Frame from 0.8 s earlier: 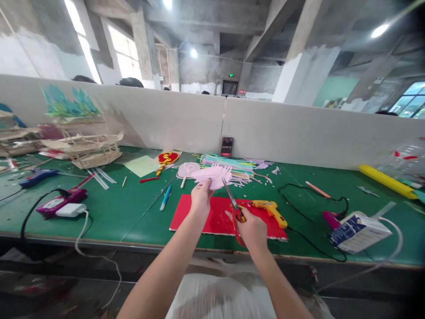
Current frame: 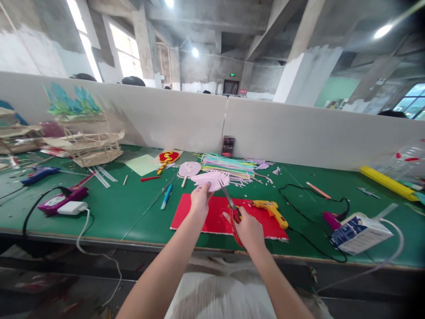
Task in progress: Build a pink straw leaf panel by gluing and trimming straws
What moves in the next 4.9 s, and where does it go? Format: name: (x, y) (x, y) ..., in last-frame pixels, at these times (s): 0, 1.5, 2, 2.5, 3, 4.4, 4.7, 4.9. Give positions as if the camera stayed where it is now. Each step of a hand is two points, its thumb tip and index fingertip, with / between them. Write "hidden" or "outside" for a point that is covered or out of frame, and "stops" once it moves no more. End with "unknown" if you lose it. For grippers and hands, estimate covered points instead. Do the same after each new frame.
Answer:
pink straw leaf panel: (211, 181) (215, 185) (213, 185) (209, 188) (216, 205) stops
red and yellow scissors: (234, 210) (235, 211) (235, 212) (236, 214) (263, 207) (296, 214) stops
left hand: (210, 183)/(208, 183) (217, 185)/(212, 189) (216, 185)/(211, 189) (209, 190)/(207, 190) (213, 208)/(211, 206) (198, 207)/(194, 197) stops
right hand: (226, 214)/(237, 217) (229, 213)/(238, 221) (228, 212)/(236, 223) (228, 212)/(236, 224) (257, 206)/(260, 214) (213, 167)/(214, 163) (211, 168)/(213, 165) (215, 166)/(215, 167)

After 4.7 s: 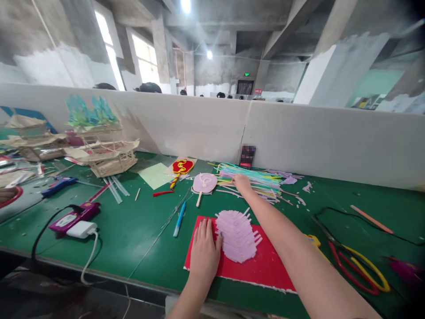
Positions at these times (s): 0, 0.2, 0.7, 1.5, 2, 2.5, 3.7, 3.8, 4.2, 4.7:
pink straw leaf panel: (236, 235) (236, 235) (237, 236) (242, 241) stops
short pink straw piece: hidden hidden (260, 245) (262, 253) (261, 257) (259, 258) (258, 261) stops
left hand: (218, 235)/(212, 221) (219, 235)/(213, 221) (218, 234)/(214, 224) (220, 235)/(218, 221) (220, 235)/(219, 223) (221, 235)/(219, 225) (250, 276)/(257, 264) stops
right hand: (230, 182)/(231, 178) (235, 181)/(234, 182) (267, 247)/(263, 248) (264, 254)/(261, 250) (265, 260)/(260, 258) (261, 260)/(258, 263) stops

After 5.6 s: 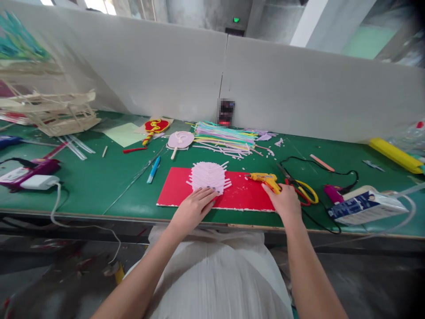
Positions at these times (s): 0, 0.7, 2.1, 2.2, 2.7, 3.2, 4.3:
yellow hot glue gun: (269, 180) (268, 178) (247, 186) stops
left hand: (212, 203)/(221, 195) (215, 193)/(217, 196) (209, 191)/(210, 190) stops
right hand: (266, 185)/(279, 185) (264, 189)/(274, 181) (250, 199)/(253, 189) (251, 199)/(253, 188) stops

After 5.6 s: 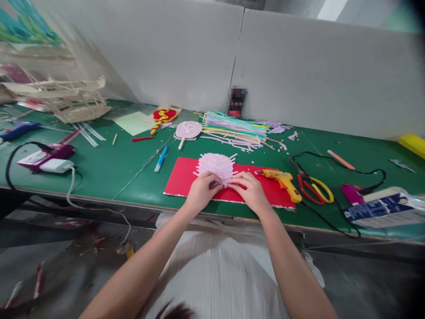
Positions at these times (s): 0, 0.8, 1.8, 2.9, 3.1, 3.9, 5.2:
left hand: (220, 186)/(222, 186) (220, 186)/(223, 187) (220, 187)/(223, 187) (220, 186)/(222, 186) (219, 186)/(222, 186) (218, 187)/(224, 184) (222, 203)/(224, 189)
right hand: (230, 184)/(226, 184) (230, 186)/(227, 187) (230, 186)/(227, 188) (230, 186)/(228, 187) (231, 185)/(229, 185) (228, 199)/(225, 182) (234, 197)/(224, 186)

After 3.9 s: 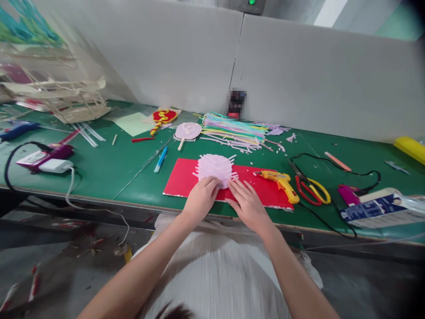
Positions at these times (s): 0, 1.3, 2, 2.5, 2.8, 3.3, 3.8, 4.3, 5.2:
left hand: (217, 187)/(223, 184) (222, 203)/(223, 190) (222, 203)/(223, 190) (222, 203)/(223, 188) (222, 202)/(223, 188) (221, 202)/(221, 188) (219, 194)/(222, 188) (222, 189)/(223, 189) (220, 188)/(222, 189)

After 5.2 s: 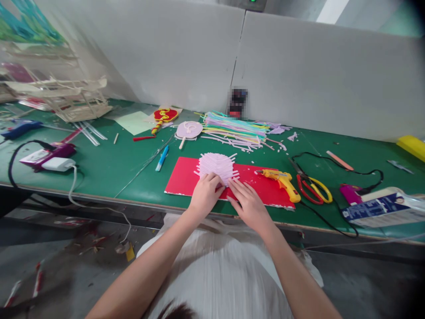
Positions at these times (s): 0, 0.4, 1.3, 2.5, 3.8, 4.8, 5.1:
left hand: (221, 187)/(223, 188) (221, 186)/(223, 188) (222, 187)/(225, 185) (215, 185)/(222, 183) (226, 189)/(227, 174) (222, 189)/(227, 179) (222, 189)/(226, 184)
right hand: (230, 198)/(225, 183) (231, 197)/(225, 183) (231, 198)/(225, 186) (229, 198)/(227, 183) (229, 198)/(225, 182) (233, 194)/(227, 181) (232, 184)/(229, 183)

